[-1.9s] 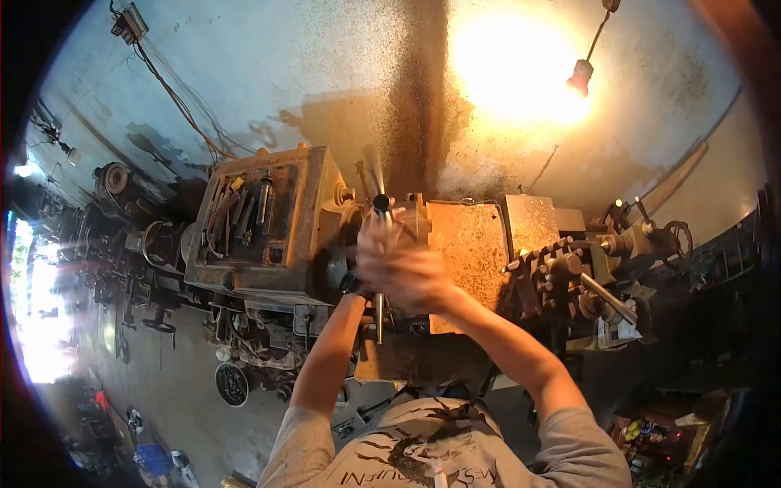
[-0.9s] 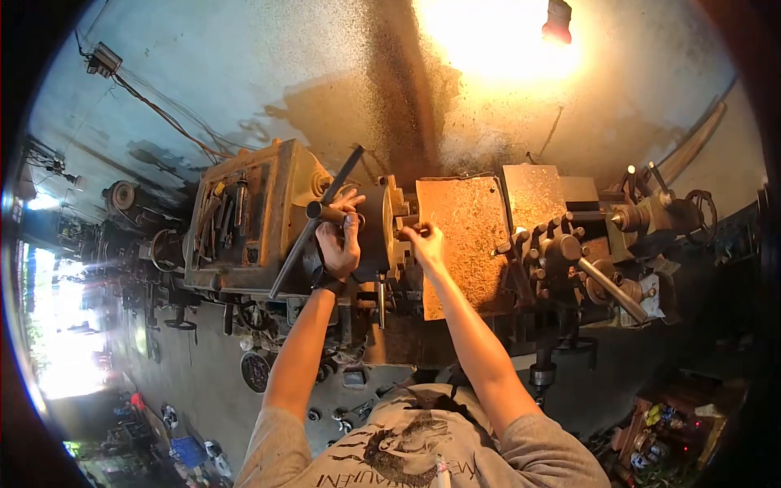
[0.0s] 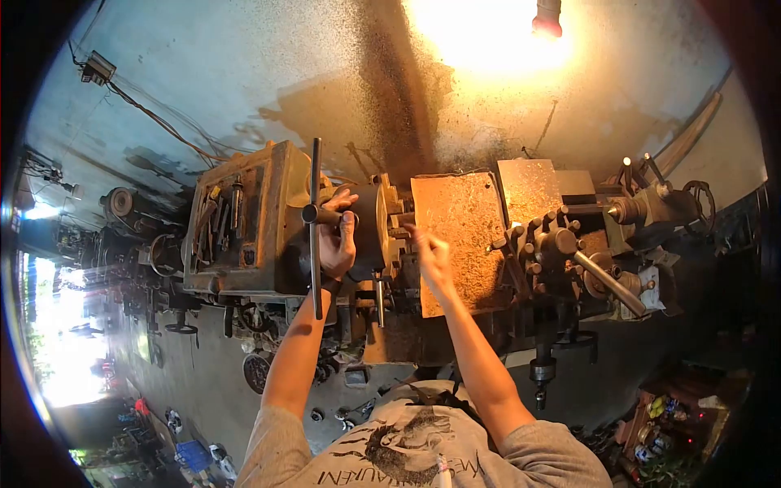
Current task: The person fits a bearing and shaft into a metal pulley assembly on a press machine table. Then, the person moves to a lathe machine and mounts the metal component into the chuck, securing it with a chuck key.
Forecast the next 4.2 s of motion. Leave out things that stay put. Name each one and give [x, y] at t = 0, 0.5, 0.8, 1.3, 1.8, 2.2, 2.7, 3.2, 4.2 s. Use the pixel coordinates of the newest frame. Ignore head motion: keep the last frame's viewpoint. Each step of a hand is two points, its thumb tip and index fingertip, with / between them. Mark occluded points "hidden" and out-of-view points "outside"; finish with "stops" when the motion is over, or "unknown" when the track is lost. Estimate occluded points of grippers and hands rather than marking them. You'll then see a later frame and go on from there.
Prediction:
short dark metal shaft: [404, 233] [408, 268] [423, 241] [404, 215] [410, 220] [413, 224] [451, 339] [621, 351] [547, 396]
left hand: [350, 212]/[350, 201] [351, 212]/[350, 201] [347, 212]/[351, 201] [352, 213]/[350, 202] [353, 211]/[348, 201] [352, 211]/[346, 201] [364, 313]/[348, 293] [602, 361]/[615, 346] [553, 405]/[553, 387]
right hand: [420, 236]/[414, 231] [412, 281]/[416, 245] [417, 256]/[415, 239] [405, 224]/[407, 222] [421, 208]/[422, 214] [423, 209]/[416, 212] [462, 320]/[447, 323] [658, 380]/[644, 365] [597, 369]/[563, 358]

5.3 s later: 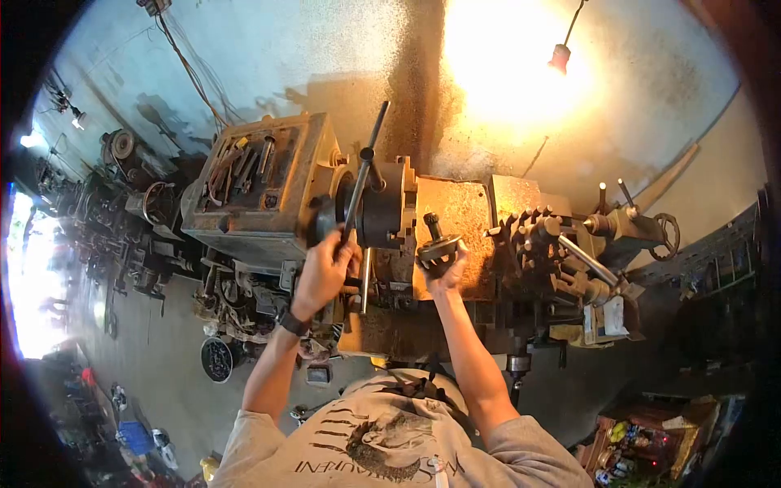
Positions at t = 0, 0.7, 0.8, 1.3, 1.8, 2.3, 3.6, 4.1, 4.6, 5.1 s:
T-handle chuck key: [367, 156] [350, 168] [367, 169] [354, 158] [423, 146] [384, 144] [390, 149] [367, 146] stops
short dark metal shaft: [433, 227] [412, 202] [412, 205] [412, 203] hidden hidden hidden hidden hidden hidden
round metal pulley: [441, 253] [426, 204] [427, 204] [427, 204] [430, 212] hidden [425, 203] stops
left hand: [341, 241]/[340, 225] [343, 113]/[346, 111] [310, 157]/[315, 143] [378, 104]/[390, 100] [451, 158]/[455, 146] [405, 217]/[418, 199] [383, 224]/[396, 198] [444, 130]/[444, 131] [446, 183]/[437, 176] [327, 208]/[330, 187]
right hand: [461, 242]/[442, 238] [427, 193]/[426, 189] [427, 193]/[427, 189] [426, 196]/[432, 191] [437, 200]/[434, 197] [434, 209]/[432, 202] [428, 199]/[431, 192] stops

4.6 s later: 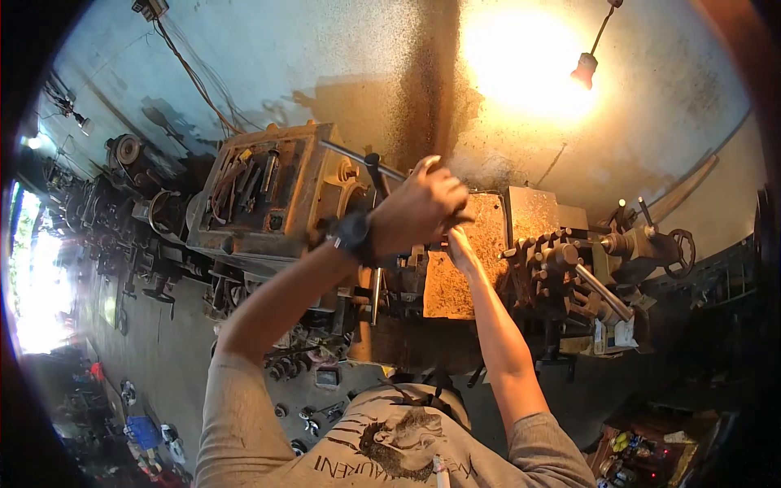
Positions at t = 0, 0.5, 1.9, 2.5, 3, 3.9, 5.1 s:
T-handle chuck key: [373, 162] [371, 167] [372, 255] [459, 324] [477, 337] [469, 330] [444, 287]
round lathe chuck: [393, 239] [393, 239] [393, 239] [393, 239] [393, 239] [393, 239] [397, 223]
left hand: [461, 217]/[452, 208] [332, 244]/[335, 219] [360, 273]/[355, 253] [305, 306]/[297, 307] [311, 301]/[306, 294] [424, 343]/[421, 332] [409, 265]/[411, 250]
right hand: [439, 217]/[438, 210] [437, 217]/[440, 212] [387, 268]/[388, 250] [450, 329]/[453, 327] [470, 341]/[470, 337] [467, 337]/[466, 330] [440, 265]/[441, 277]

